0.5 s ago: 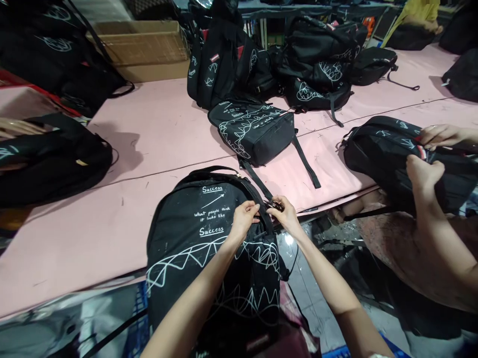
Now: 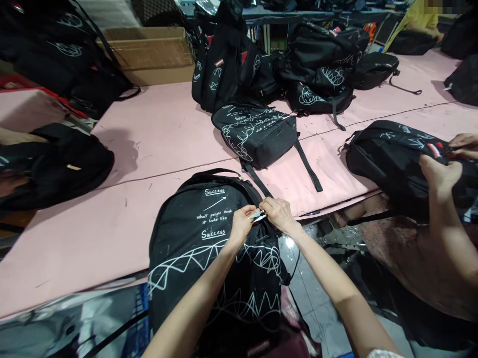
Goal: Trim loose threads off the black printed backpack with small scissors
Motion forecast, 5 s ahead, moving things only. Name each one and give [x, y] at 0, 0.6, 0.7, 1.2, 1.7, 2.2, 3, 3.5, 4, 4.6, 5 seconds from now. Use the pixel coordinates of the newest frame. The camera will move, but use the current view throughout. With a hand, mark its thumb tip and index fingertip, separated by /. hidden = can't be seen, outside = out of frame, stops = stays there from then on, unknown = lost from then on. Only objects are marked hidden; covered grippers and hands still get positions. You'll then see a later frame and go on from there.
small thread scissors: [260, 215] [262, 206] [262, 204] [275, 200] [260, 197] [280, 189] [275, 200] [262, 198] [275, 195] [269, 193] [259, 188]
left hand: [263, 210]/[259, 210] [261, 211]/[257, 205] [261, 210]/[257, 205] [261, 207]/[256, 204] [256, 202]/[253, 201] [256, 202]/[252, 202] [254, 198]/[251, 202] [254, 198]/[251, 203] [254, 199]/[250, 203] [247, 187]/[245, 189] [245, 191]/[241, 193]
right hand: [262, 207]/[259, 209] [266, 204]/[256, 202] [264, 203]/[256, 202] [272, 197]/[269, 193] [257, 197]/[253, 196] [270, 188]/[265, 191] [268, 203]/[270, 203] [263, 199]/[263, 198] [267, 195]/[266, 197] [263, 194]/[263, 193] [256, 190]/[255, 189]

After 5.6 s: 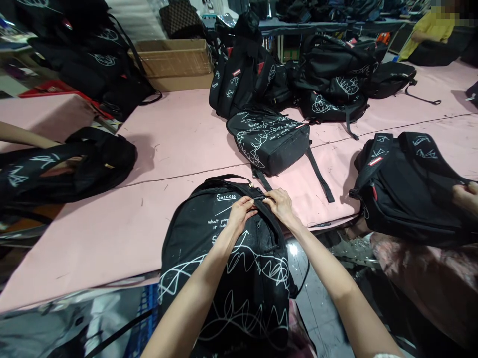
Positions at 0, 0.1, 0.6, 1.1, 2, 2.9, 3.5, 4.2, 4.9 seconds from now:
black backpack with white print: [225, 271] [225, 271] [225, 270] [224, 272] [224, 273] [224, 288] [213, 309] [208, 310] [205, 310]
small thread scissors: [267, 197] [267, 197] [265, 198] [267, 187] [258, 191] [295, 221] [282, 221] [264, 221] [274, 223]
left hand: [257, 201]/[253, 202] [257, 200]/[253, 202] [257, 201]/[253, 202] [258, 200]/[255, 201] [257, 202]/[254, 200] [204, 228]/[205, 219] [139, 282]/[153, 271] [136, 287]/[150, 285] [147, 273]/[158, 266]
right hand: [263, 199]/[262, 197] [263, 199]/[263, 198] [264, 200]/[264, 199] [257, 199]/[261, 199] [259, 198]/[254, 196] [280, 223]/[286, 226] [267, 225]/[272, 228] [255, 226]/[260, 227] [257, 224]/[268, 229]

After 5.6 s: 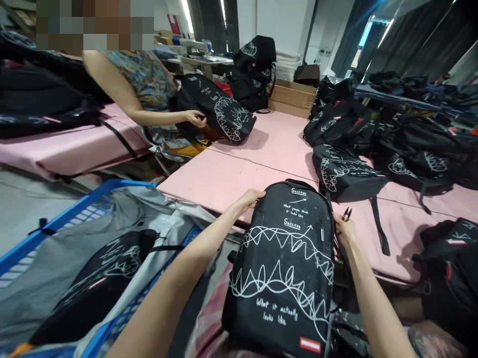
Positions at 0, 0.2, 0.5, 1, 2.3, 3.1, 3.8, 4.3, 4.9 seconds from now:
black backpack with white print: [284, 266] [283, 267] [285, 262] [285, 257] [283, 256] [281, 272] [277, 276] [284, 263] [288, 255]
small thread scissors: [347, 216] [345, 211] [350, 289] [337, 297] [337, 301] [281, 223] [293, 232] [348, 229] [347, 266]
left hand: [267, 193]/[269, 198] [270, 192]/[273, 191] [243, 250]/[244, 260] [250, 226]/[258, 230] [281, 230]/[288, 222] [277, 243]/[274, 248] [266, 246]/[266, 243] [266, 218]/[267, 218] [329, 268]/[324, 257]
right hand: [332, 214]/[332, 216] [332, 210]/[333, 210] [336, 292]/[336, 292] [324, 305]/[325, 313] [324, 306]/[322, 313] [283, 224]/[281, 222] [294, 233]/[293, 234] [335, 225]/[327, 223] [339, 261]/[337, 260]

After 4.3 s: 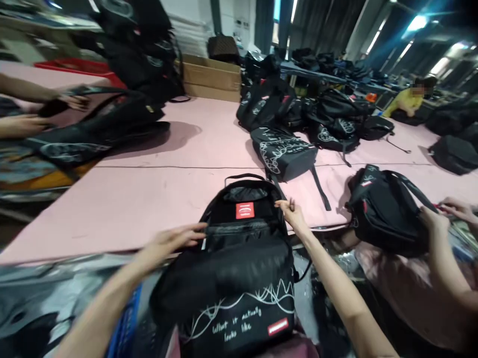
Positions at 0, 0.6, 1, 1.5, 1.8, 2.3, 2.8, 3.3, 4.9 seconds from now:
black backpack with white print: [235, 271] [242, 257] [248, 256] [253, 262] [246, 267] [249, 264] [250, 263] [254, 264] [247, 268]
small thread scissors: [292, 206] [300, 237] [301, 238] [312, 242] [305, 240] [309, 239] [312, 254] [306, 248] [315, 240]
left hand: [197, 235]/[203, 232] [286, 247]/[279, 240] [290, 210]/[283, 212] [208, 200]/[206, 209] unknown
right hand: [279, 207]/[274, 207] [293, 236]/[292, 236] [293, 238]/[291, 237] [302, 242]/[300, 243] [295, 240]/[294, 241] [301, 234]/[298, 240] [305, 248]/[303, 250] [304, 248]/[303, 245] [305, 236]/[299, 238]

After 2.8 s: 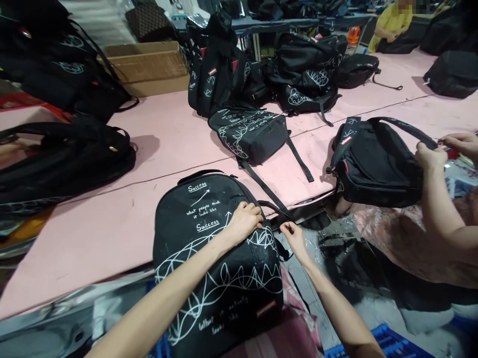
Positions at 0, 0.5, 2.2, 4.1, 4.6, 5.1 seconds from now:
black backpack with white print: [218, 261] [220, 261] [219, 264] [136, 202] [161, 228] [177, 245]
small thread scissors: [290, 231] [282, 227] [288, 217] hidden hidden hidden
left hand: [263, 225]/[259, 223] [253, 210]/[254, 216] [161, 255]/[169, 257] unknown
right hand: [281, 227]/[281, 229] [279, 228]/[279, 225] [276, 216]/[272, 219] [251, 278]/[252, 271] unknown

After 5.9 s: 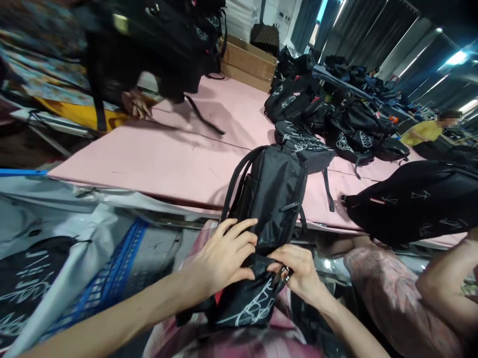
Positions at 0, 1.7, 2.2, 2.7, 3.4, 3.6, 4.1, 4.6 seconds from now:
black backpack with white print: [261, 237] [258, 218] [266, 216] [274, 214] [271, 228] [272, 229] [278, 227] [281, 224]
small thread scissors: [285, 273] hidden hidden [339, 266] [290, 263] [298, 265] [315, 288] [307, 303]
left hand: [256, 271]/[253, 256] [251, 259]/[247, 266] unknown
right hand: [273, 265]/[266, 264] [318, 197]/[313, 193] unknown

